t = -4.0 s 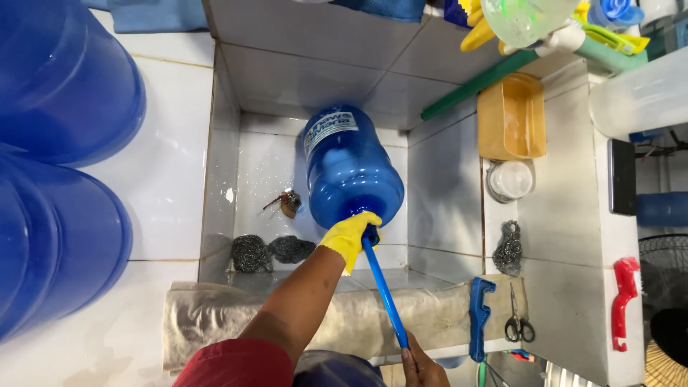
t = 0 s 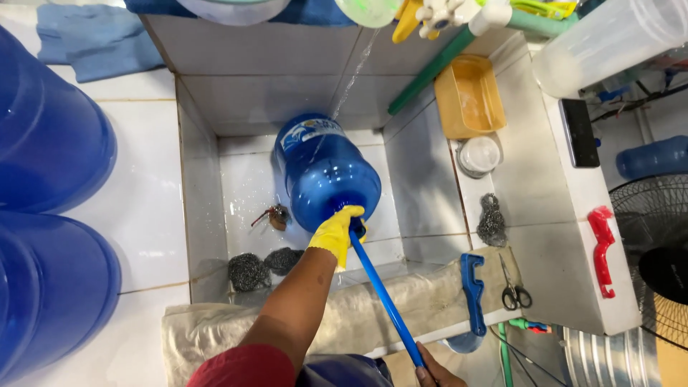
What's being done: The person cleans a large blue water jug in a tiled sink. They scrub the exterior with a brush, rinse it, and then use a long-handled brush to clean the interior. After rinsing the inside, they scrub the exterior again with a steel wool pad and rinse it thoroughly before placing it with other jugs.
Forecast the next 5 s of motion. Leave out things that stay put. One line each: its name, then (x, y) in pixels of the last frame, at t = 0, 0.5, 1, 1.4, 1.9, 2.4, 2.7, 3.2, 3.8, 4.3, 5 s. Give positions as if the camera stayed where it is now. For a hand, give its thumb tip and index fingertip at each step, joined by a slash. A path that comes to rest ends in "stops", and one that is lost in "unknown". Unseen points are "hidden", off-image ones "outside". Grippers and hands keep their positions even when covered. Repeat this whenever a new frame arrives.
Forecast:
large blue water jug: (328, 175) (341, 178) (336, 177) (334, 178) (329, 183) (349, 201) (353, 212) (340, 228) (346, 230) (350, 222) (393, 217)
long blue-handled brush with white head: (375, 279) (378, 282) (377, 283) (376, 284) (392, 265) (439, 311) (531, 260) (449, 96) (419, 81) (423, 91) (423, 91)
left hand: (364, 209)/(361, 218) (370, 212)/(366, 221) (368, 206)/(362, 214) (362, 207)/(366, 216) (368, 193)/(369, 202) (379, 204)/(375, 221) (368, 224)/(357, 234) (332, 222)/(305, 206) (335, 213)/(315, 199) (231, 225)/(239, 223) (316, 210)/(319, 229)

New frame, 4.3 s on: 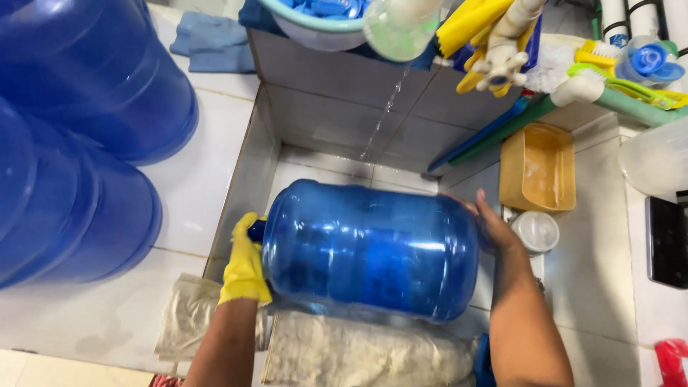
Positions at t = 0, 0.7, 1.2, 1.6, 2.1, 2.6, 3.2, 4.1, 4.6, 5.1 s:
large blue water jug: (368, 250) (419, 262) (436, 280) (442, 289) (468, 288) (462, 289) (453, 295) (462, 292) (461, 292) (450, 287)
steel wool pad: (531, 308) (531, 308) (531, 308) (531, 308) (544, 313) (570, 157) (484, 255) (459, 286) (454, 283) (459, 247)
blue plastic cap opener: (483, 360) (483, 360) (483, 360) (483, 360) (483, 360) (483, 360) (483, 360) (498, 365) (538, 381) (516, 385)
left hand: (257, 217)/(267, 219) (344, 231)/(344, 251) (387, 263)/(376, 257) (411, 238)/(404, 240) (467, 255)/(433, 228) (461, 257)/(427, 235) (452, 257)/(447, 224) (485, 273)/(464, 227) (472, 264)/(456, 228) (429, 234)/(442, 225)
right hand: (481, 189)/(447, 192) (479, 236)/(497, 250) (488, 259)/(509, 259) (521, 330)/(542, 311) (577, 319)/(575, 304) (563, 161)/(578, 162) (488, 258)/(495, 240) (471, 349)/(491, 342) (497, 371)/(521, 355) (446, 275)/(464, 249)

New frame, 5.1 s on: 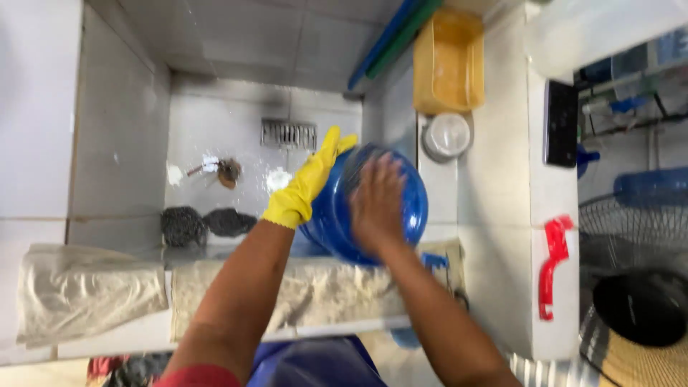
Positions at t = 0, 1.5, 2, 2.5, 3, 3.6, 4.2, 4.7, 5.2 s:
large blue water jug: (365, 206) (349, 217) (357, 209) (355, 207) (355, 215) (353, 211) (357, 209) (339, 207) (362, 208)
steel wool pad: (371, 163) (373, 152) (351, 198) (347, 205) (321, 178) (321, 200) (354, 209) (313, 178) (326, 176)
left hand: (336, 154)/(352, 143) (340, 173)/(341, 167) (328, 187)/(320, 163) (324, 140)/(320, 153) (313, 177)/(327, 169) (305, 156)/(315, 151) (322, 143)/(324, 166) (292, 142)/(330, 142) (301, 184)/(313, 162)
right hand: (359, 195)/(374, 164) (358, 160)/(363, 145) (340, 213)/(346, 181) (340, 231)/(338, 198) (321, 181)/(326, 178) (321, 213)/(314, 190) (346, 229)/(344, 194) (317, 190)/(320, 177) (324, 180)/(322, 163)

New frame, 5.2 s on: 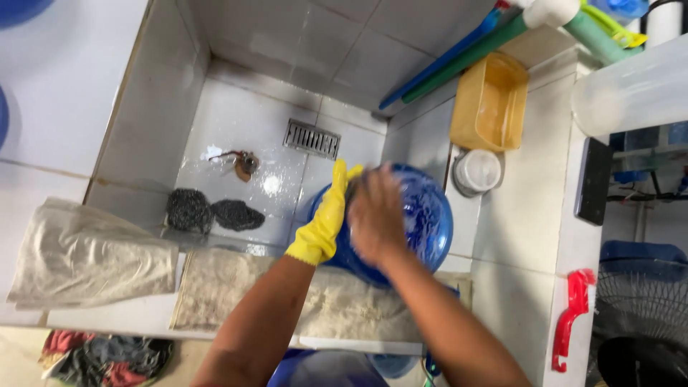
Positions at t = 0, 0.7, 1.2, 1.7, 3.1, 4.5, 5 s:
large blue water jug: (387, 226) (388, 219) (385, 227) (398, 216) (382, 225) (389, 228) (393, 226)
steel wool pad: (363, 187) (347, 179) (395, 170) (403, 223) (362, 178) (387, 169) (362, 181)
left hand: (331, 189)/(347, 169) (327, 200)/(341, 181) (332, 206)/(334, 177) (398, 171)/(366, 151) (350, 191)/(352, 184) (343, 181)/(354, 169) (355, 183)/(356, 168)
right hand: (362, 190)/(361, 173) (345, 196)/(356, 200) (387, 178)/(388, 170) (385, 239)/(398, 211) (358, 181)/(359, 180) (369, 190)/(370, 175) (353, 193)/(359, 193)

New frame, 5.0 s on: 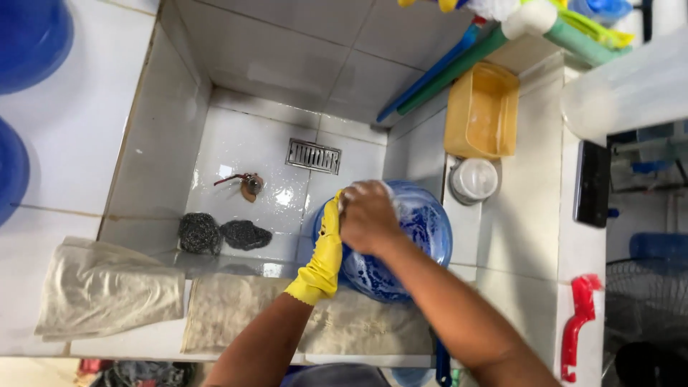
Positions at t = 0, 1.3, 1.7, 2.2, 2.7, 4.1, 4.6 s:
steel wool pad: (357, 197) (397, 179) (365, 195) (426, 234) (434, 225) (406, 258) (409, 180)
left hand: (345, 202)/(348, 185) (388, 242)/(344, 194) (387, 241)/(345, 195) (387, 225)/(351, 196) (406, 221)/(395, 176) (409, 228)/(392, 188) (389, 249)/(342, 199)
right hand: (349, 209)/(355, 208) (384, 188)/(382, 190) (365, 200)/(368, 202) (402, 242)/(413, 217) (417, 226)/(426, 202) (392, 266)/(397, 239) (385, 188)/(383, 186)

